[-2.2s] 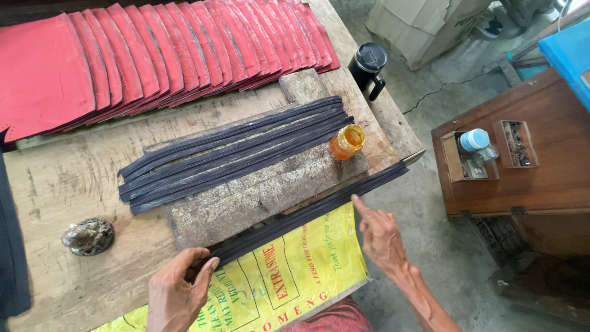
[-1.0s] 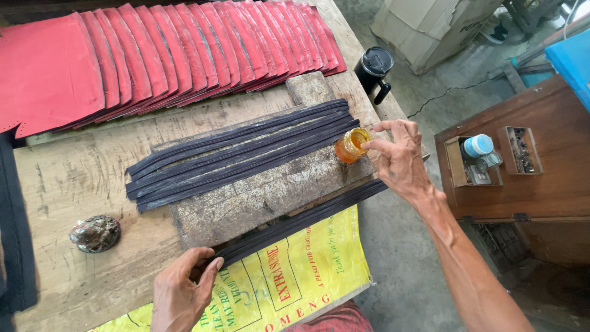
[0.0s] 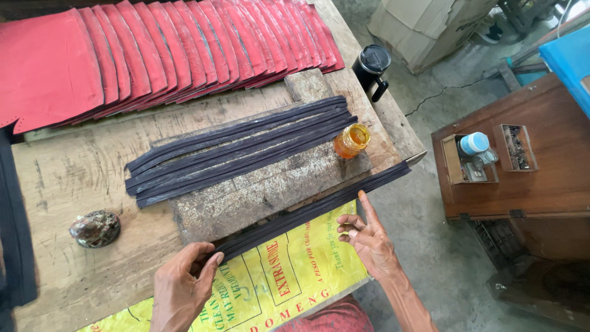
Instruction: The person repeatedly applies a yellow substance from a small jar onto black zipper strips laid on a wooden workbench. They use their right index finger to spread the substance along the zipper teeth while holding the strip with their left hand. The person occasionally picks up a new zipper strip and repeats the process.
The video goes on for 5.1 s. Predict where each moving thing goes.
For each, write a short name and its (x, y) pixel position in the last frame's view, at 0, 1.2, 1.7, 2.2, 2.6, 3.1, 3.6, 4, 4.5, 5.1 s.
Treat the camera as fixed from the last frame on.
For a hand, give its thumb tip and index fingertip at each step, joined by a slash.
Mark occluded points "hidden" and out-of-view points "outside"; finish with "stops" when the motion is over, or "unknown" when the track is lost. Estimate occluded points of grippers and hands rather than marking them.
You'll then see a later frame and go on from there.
black zipper strip: (313, 211) (313, 212) (313, 212) (313, 213) (313, 212) (311, 213) (312, 211) (313, 214) (306, 220) (304, 219)
right hand: (352, 235)/(362, 194) (351, 244)/(335, 208) (350, 236)/(335, 206) (377, 226)/(371, 193) (369, 227)/(361, 198) (388, 157)/(363, 141) (390, 148)/(367, 142) (371, 210)/(368, 203) (322, 254)/(333, 211) (310, 272)/(304, 225)

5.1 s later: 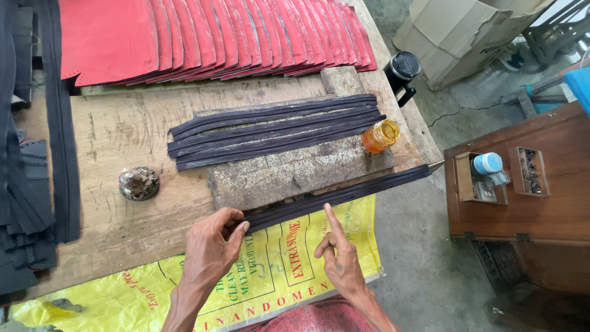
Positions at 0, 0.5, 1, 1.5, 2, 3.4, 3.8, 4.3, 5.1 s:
right hand: (330, 251)/(330, 206) (312, 255)/(290, 217) (317, 252)/(297, 214) (418, 148)/(399, 138) (412, 138)/(393, 134) (283, 267)/(296, 218) (280, 271)/(280, 223) (276, 276)/(254, 231) (300, 251)/(283, 222)

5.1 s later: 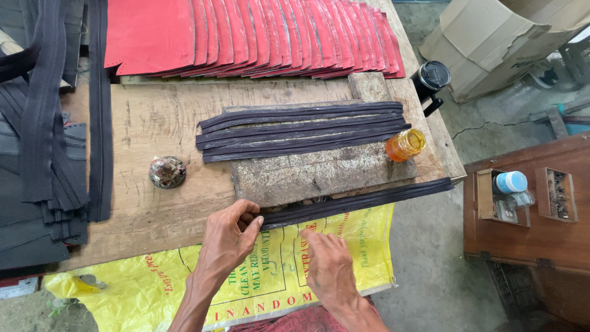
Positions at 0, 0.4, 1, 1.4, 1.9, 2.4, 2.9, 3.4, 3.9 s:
right hand: (317, 253)/(304, 222) (309, 268)/(295, 224) (296, 270)/(269, 232) (443, 158)/(425, 142) (451, 154)/(428, 139) (510, 183)/(515, 166) (446, 221)/(455, 186) (436, 228)/(439, 191) (419, 225)/(407, 195)

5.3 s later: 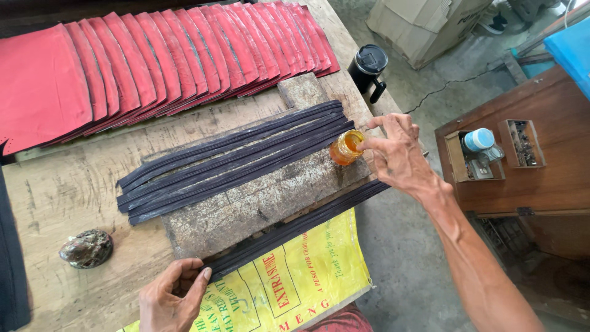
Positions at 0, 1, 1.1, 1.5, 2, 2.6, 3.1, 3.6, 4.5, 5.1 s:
black zipper strip: (309, 220) (306, 225) (306, 224) (304, 226) (300, 228) (300, 230) (300, 231) (300, 229) (296, 234) (294, 238)
right hand: (378, 157)/(361, 151) (355, 231)/(345, 211) (343, 254)/(346, 211) (326, 271)/(319, 226) (307, 274)/(292, 241) (316, 277)/(296, 238) (343, 252)/(334, 221) (378, 169)/(361, 156) (358, 176)/(353, 174) (258, 312)/(268, 256)

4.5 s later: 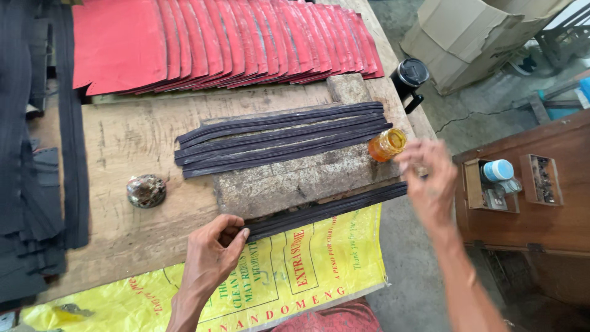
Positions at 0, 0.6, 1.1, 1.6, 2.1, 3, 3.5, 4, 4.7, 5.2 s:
black zipper strip: (337, 207) (337, 209) (337, 211) (336, 212) (337, 208) (377, 173) (286, 98) (285, 101) (287, 105) (287, 105)
black zipper strip: (71, 127) (71, 127) (71, 127) (71, 127) (71, 127) (71, 127) (71, 127) (71, 127) (71, 127) (26, 113)
left hand: (246, 232)/(241, 225) (246, 234)/(243, 225) (245, 235)/(241, 227) (245, 235)/(240, 227) (243, 233)/(239, 225) (240, 209)/(243, 200) (170, 105)/(167, 99) (173, 109)/(170, 105) (34, 158)/(22, 161) outside
right hand: (402, 163)/(398, 160) (290, 275)/(305, 226) (305, 266)/(321, 220) (289, 279)/(279, 236) (289, 278)/(259, 242) (498, 159)/(515, 138) (390, 84)/(397, 65) (384, 93)/(387, 76) (409, 146)/(416, 130) (360, 194)/(364, 169)

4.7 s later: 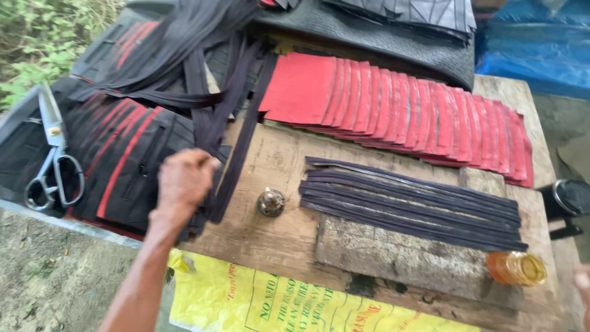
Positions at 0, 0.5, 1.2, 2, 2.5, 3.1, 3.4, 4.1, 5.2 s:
black zipper strip: (245, 136) (230, 126) (321, 208) (426, 303) (422, 296) (420, 299) (426, 297) (424, 295) (419, 298)
left hand: (219, 158)/(211, 157) (201, 163)/(192, 168) outside (333, 272)/(328, 264) (331, 271)/(323, 264) (330, 272)/(324, 265) (331, 271)/(323, 265) (333, 272)/(324, 268) (335, 277)/(325, 271)
right hand: (546, 277)/(563, 262) (457, 301)/(472, 277) outside/(352, 318) outside outside outside outside (546, 327)/outside (558, 294)/(537, 263)

